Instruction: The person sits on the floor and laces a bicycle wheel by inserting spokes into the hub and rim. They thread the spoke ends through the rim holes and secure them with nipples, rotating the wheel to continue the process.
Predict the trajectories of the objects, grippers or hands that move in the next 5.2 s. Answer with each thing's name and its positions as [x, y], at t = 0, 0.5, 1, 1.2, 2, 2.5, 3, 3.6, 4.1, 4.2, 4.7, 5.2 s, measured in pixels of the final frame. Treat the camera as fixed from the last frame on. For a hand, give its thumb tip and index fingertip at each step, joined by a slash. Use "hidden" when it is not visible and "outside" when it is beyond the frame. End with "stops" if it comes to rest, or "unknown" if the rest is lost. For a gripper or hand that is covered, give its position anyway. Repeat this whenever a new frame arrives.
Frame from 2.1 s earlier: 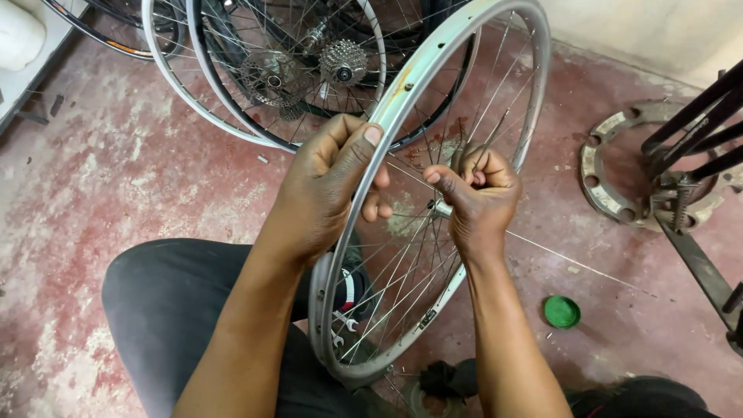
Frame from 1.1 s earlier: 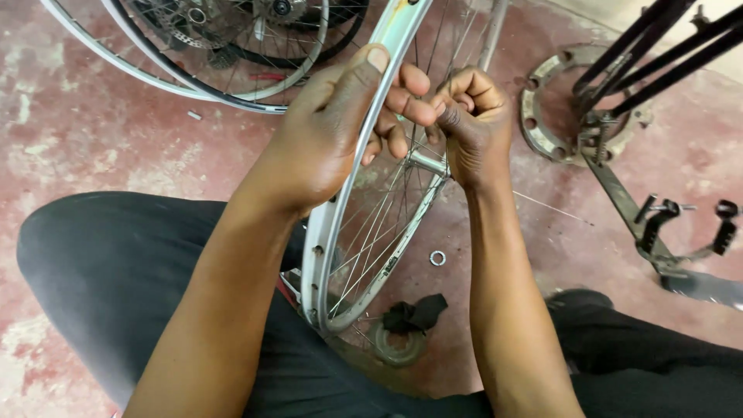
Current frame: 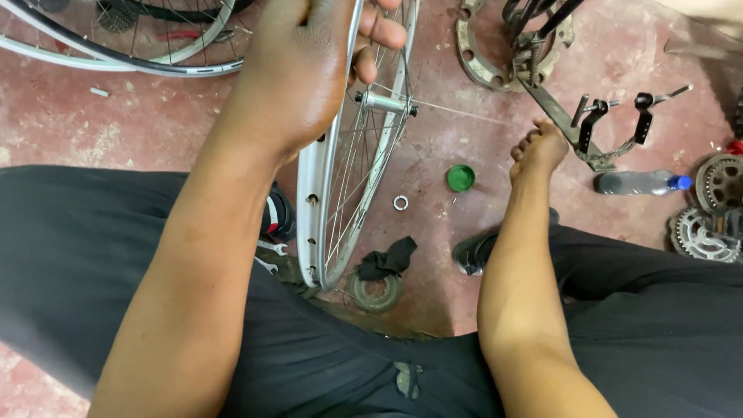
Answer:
silver spoked bicycle wheel: [362, 102] [375, 87] [378, 81] [388, 79] [413, 107] [424, 138] [414, 109] [394, 101] [395, 87] [395, 88] [399, 82] [413, 84]
left hand: outside/[392, 3] outside outside outside/[377, 2] [394, 14]/[426, 45] [433, 67]/[454, 93] [423, 91]/[446, 123] [352, 86]/[393, 118] [314, 70]/[352, 96] [311, 70]/[351, 95] [312, 67]/[352, 76] [325, 63]/[357, 67]
right hand: [545, 126]/[538, 126] [485, 160]/[470, 174] [448, 154]/[449, 159] [401, 140]/[394, 146] [413, 127]/[383, 134] [448, 133]/[431, 139] [464, 90]/[423, 96] [414, 66]/[422, 107] [397, 89]/[405, 98] [391, 101]/[402, 99] [384, 103]/[393, 123] [382, 96]/[402, 122]

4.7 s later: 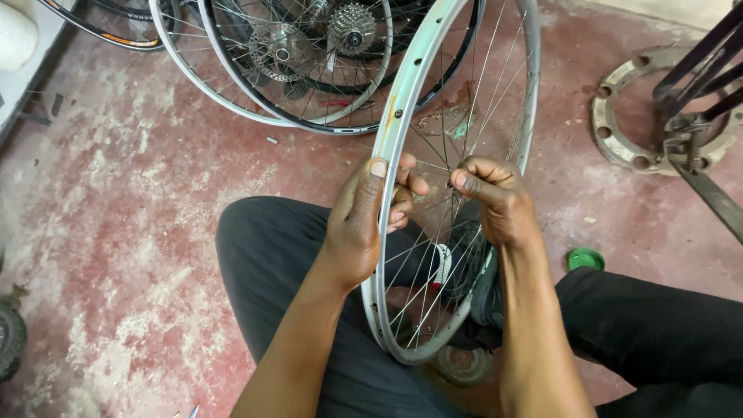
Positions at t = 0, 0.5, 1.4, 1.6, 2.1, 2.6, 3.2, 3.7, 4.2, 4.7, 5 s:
silver spoked bicycle wheel: [450, 176] [466, 177] [462, 173] [459, 176] [435, 165] [416, 161] [413, 163] [419, 160] [443, 166] [466, 176] [456, 170]
left hand: [374, 165]/[410, 168] [385, 162]/[418, 159] [370, 152]/[405, 168] [363, 151]/[397, 169] [353, 148]/[387, 170] [341, 136]/[370, 164] [346, 133]/[375, 162] [348, 116]/[374, 145] [384, 131]/[415, 153] [417, 157]/[445, 179] [400, 141]/[441, 165]
right hand: [453, 178]/[462, 196] [447, 176]/[466, 199] [435, 171]/[439, 173] [521, 139]/[513, 120] [508, 188]/[500, 198] [498, 171]/[490, 169] [470, 174]/[470, 170] [510, 187]/[507, 188] [501, 218]/[487, 214] [501, 232]/[477, 245] [501, 227]/[484, 246]

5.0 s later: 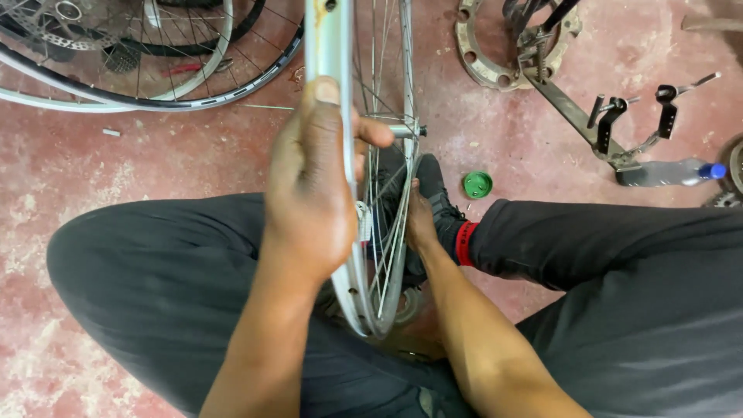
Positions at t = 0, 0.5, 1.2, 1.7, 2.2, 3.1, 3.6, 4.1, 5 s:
silver spoked bicycle wheel: [369, 134] [377, 140] [366, 139] [363, 130] [351, 135] [336, 124] [333, 131] stops
left hand: [318, 101]/[368, 124] [312, 120]/[364, 124] [283, 108]/[333, 129] [281, 93]/[326, 101] [269, 96]/[319, 117] [208, 80]/[256, 102] [223, 81]/[268, 107] [236, 81]/[274, 109] [248, 81]/[281, 106]
right hand: [418, 183]/[406, 204] [428, 186]/[418, 206] [424, 202]/[409, 233] [428, 192]/[414, 223] [433, 166]/[433, 179] [425, 134]/[420, 128] [404, 122]/[394, 120] [398, 142]/[400, 134] [404, 137]/[408, 130]

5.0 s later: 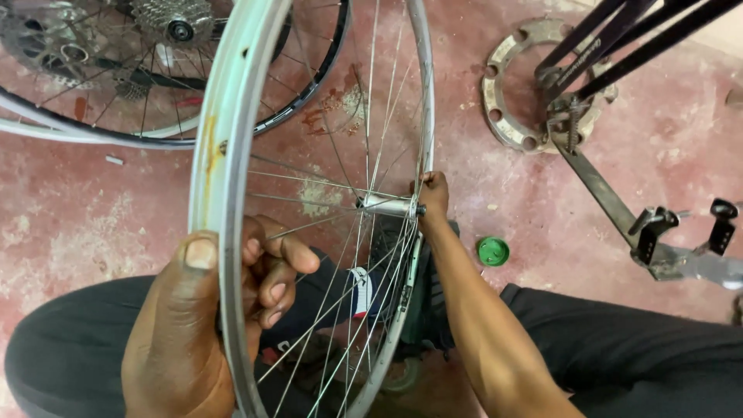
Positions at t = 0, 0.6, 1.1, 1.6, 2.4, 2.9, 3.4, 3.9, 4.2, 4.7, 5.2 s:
silver spoked bicycle wheel: [334, 204] [372, 210] [371, 211] [357, 212] [333, 254] [361, 226] [364, 221] [362, 216] [360, 216] [359, 218] [354, 218]
left hand: [217, 240]/[260, 252] [227, 238]/[293, 243] [222, 247]/[275, 251] [227, 241]/[285, 244] [237, 239]/[285, 239] [235, 237]/[291, 211] [238, 231]/[300, 206] [228, 219]/[298, 210] [214, 224]/[284, 220] [198, 232]/[281, 225] [187, 243]/[280, 222]
right hand: [419, 187]/[424, 180] [424, 193]/[434, 189] [436, 192]/[432, 187] [433, 177]/[431, 176] [406, 203]/[419, 200] [412, 207]/[417, 203] [406, 206]/[417, 206] [412, 198]/[414, 201] [421, 195]/[411, 189] [438, 198]/[439, 171] [442, 188]/[486, 170]

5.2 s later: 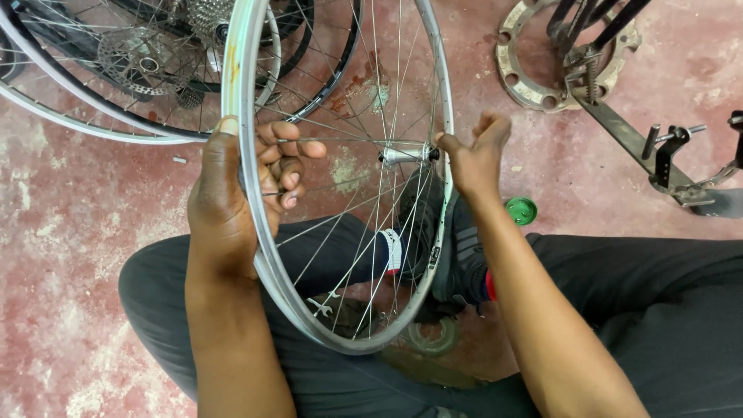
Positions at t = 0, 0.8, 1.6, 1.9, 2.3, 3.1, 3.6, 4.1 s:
silver spoked bicycle wheel: [358, 154] [374, 152] [427, 231] [422, 233] [407, 223] [374, 210] [371, 242] [389, 248]
left hand: [223, 128]/[288, 129] [283, 104]/[343, 108] [435, 149]/[441, 154] [420, 162]/[444, 155] [400, 160]/[435, 151] [356, 204]/[348, 169] [340, 196]/[314, 184] [367, 262]/[355, 250]
right hand: [442, 137]/[482, 116] [429, 133]/[439, 114] [443, 146]/[443, 154] [455, 149]/[447, 161] [465, 172]/[454, 163] [412, 164]/[429, 150] [417, 133]/[432, 125] [459, 120]/[506, 88]

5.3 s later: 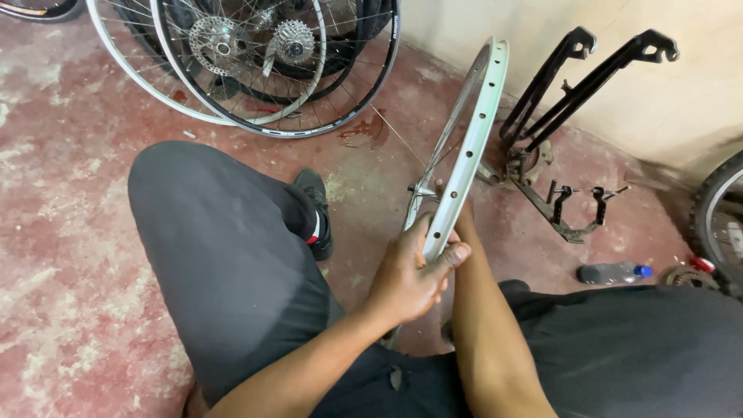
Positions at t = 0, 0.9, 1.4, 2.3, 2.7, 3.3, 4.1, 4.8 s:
silver spoked bicycle wheel: [450, 186] [448, 186] [447, 187] [443, 192] [428, 184] [448, 175] [458, 178] [478, 179]
left hand: [465, 246]/[457, 245] [484, 224]/[479, 161] [479, 207]/[476, 174] [456, 151]/[468, 145] [459, 230]/[434, 195] [451, 246]/[450, 226] [445, 274]/[429, 230] [447, 252]/[459, 260]
right hand: [438, 194]/[449, 194] [445, 223]/[452, 221] [444, 220]/[450, 219] [434, 182]/[437, 184] [433, 183]/[436, 188] [441, 182]/[443, 188] [457, 182]/[457, 185] [451, 178]/[461, 188]

